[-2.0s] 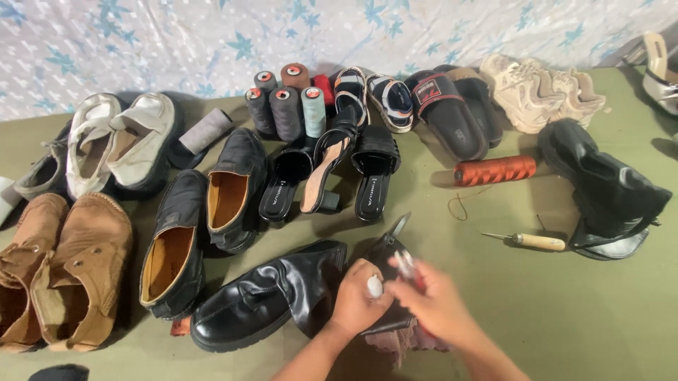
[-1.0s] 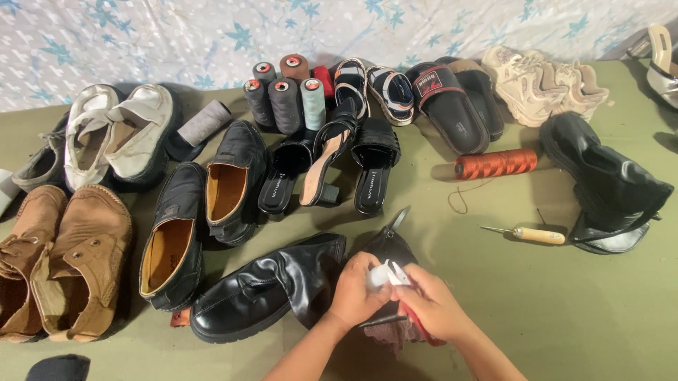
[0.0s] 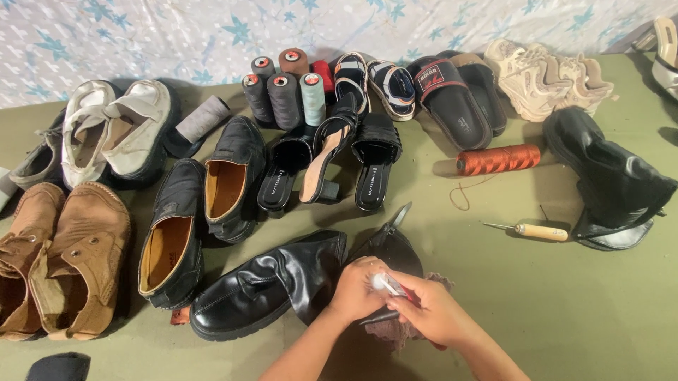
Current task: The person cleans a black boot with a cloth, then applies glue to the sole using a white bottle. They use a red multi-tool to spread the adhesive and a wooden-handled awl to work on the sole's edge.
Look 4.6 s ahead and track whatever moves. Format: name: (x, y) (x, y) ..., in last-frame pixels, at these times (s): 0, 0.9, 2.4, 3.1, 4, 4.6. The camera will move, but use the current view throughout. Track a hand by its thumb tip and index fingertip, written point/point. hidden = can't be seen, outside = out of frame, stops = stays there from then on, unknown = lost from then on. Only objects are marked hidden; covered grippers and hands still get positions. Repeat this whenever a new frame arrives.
left hand: (393, 290)/(384, 290) (391, 286)/(383, 286) (386, 286)/(382, 270) (393, 290)/(379, 272) (390, 282)/(379, 279) (405, 286)/(377, 279)
right hand: (394, 300)/(378, 275) (399, 304)/(389, 272) (392, 293)/(379, 267) (395, 291)/(378, 268) (394, 294)/(389, 262) (398, 288)/(391, 265)

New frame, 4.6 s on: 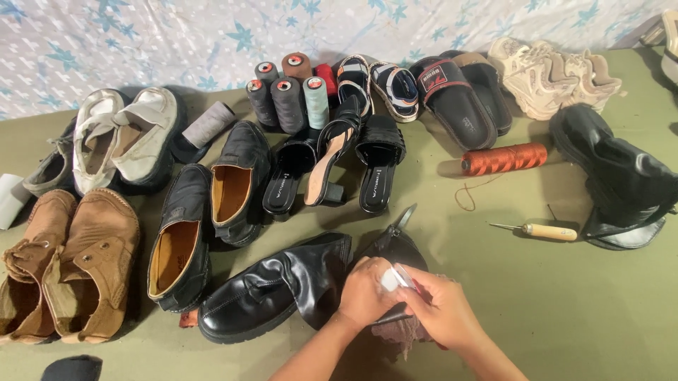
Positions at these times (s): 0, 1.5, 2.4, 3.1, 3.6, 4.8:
small white glue bottle: (389, 280) (388, 282) (382, 281) (377, 278) stops
red thread snips: (415, 290) (445, 284) (410, 290) (420, 308) (411, 324) (412, 324)
left hand: (411, 288)/(383, 281) (398, 285)/(389, 276) (392, 291)/(392, 282) (396, 277)/(397, 273) (388, 276)/(391, 272) (388, 277)/(391, 274)
right hand: (404, 290)/(397, 266) (428, 282)/(418, 247) (397, 291)/(386, 274) (404, 291)/(391, 268) (391, 307)/(377, 281) (390, 307)/(377, 278)

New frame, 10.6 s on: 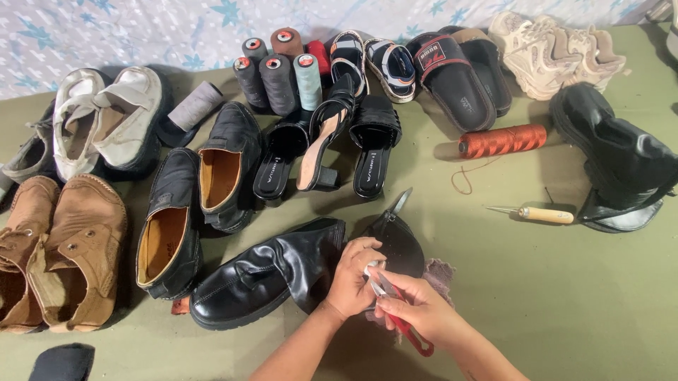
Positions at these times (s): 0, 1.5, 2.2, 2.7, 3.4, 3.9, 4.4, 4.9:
small white glue bottle: (371, 268) (375, 273) (382, 282) (374, 274) stops
red thread snips: (400, 317) (410, 327) (426, 342) (399, 309) (401, 323) (402, 325) (397, 323) (402, 319)
left hand: (380, 269)/(384, 260) (381, 279)/(386, 268) (396, 275)/(388, 278) (391, 265)/(383, 269) (391, 265)/(383, 270) stops
right hand: (380, 301)/(366, 272) (388, 310)/(371, 279) (403, 319)/(385, 288) (390, 309)/(377, 280) (382, 307)/(368, 277) (382, 308)/(368, 277) (379, 302)/(367, 272) (387, 294)/(371, 273)

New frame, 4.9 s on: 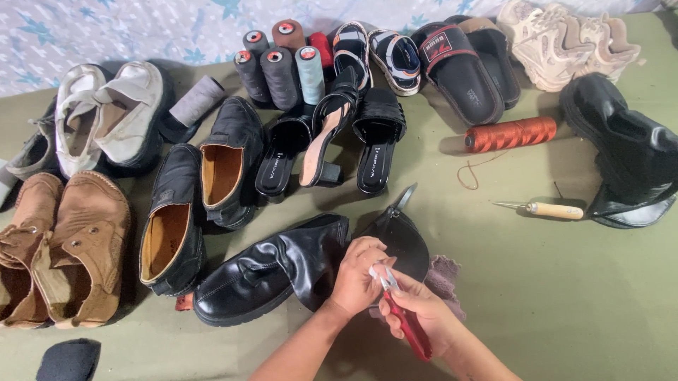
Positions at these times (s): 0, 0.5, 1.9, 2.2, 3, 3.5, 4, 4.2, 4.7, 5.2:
red thread snips: (406, 316) (402, 312) (400, 316) (401, 316) (404, 320) (408, 324) (409, 336) (412, 332) (414, 321) (407, 322)
right hand: (391, 291)/(375, 269) (383, 296)/(365, 273) (379, 305)/(360, 292) (379, 305)/(358, 285) (380, 305)/(359, 284) (384, 291)/(368, 275) (379, 309)/(387, 325) (388, 305)/(388, 325) stops

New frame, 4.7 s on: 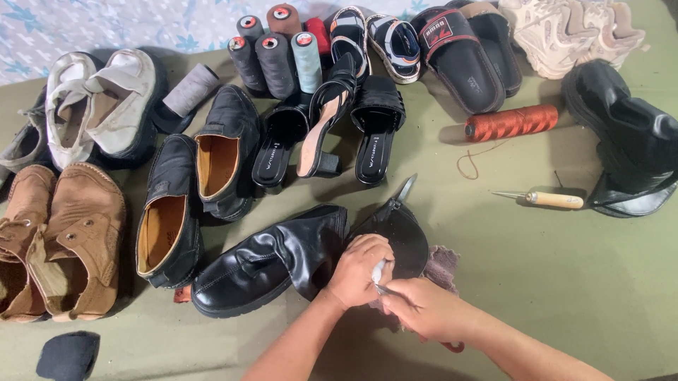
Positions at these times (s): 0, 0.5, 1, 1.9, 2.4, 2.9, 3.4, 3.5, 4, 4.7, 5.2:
red thread snips: (413, 312) (407, 313) (398, 322) (394, 319) (390, 304) (399, 306) (403, 316) (403, 316) (407, 312) (473, 239) (473, 239)
left hand: (385, 264)/(389, 262) (385, 257)/(387, 258) (385, 256)/(389, 257) (389, 255)/(390, 248) (387, 253)/(389, 248) (384, 255)/(382, 250) (383, 249)/(382, 250) (383, 249)/(382, 250) (386, 248)/(383, 252) (394, 260)/(384, 254) (400, 266)/(385, 254)
right hand: (389, 296)/(394, 317) (384, 297)/(391, 316) (375, 291)/(375, 311) (372, 288)/(374, 310) (371, 289)/(376, 309) (383, 277)/(384, 296) (381, 290)/(366, 293) (382, 290)/(367, 293) (384, 288)/(378, 295) (407, 254)/(413, 232) (394, 265)/(395, 266)

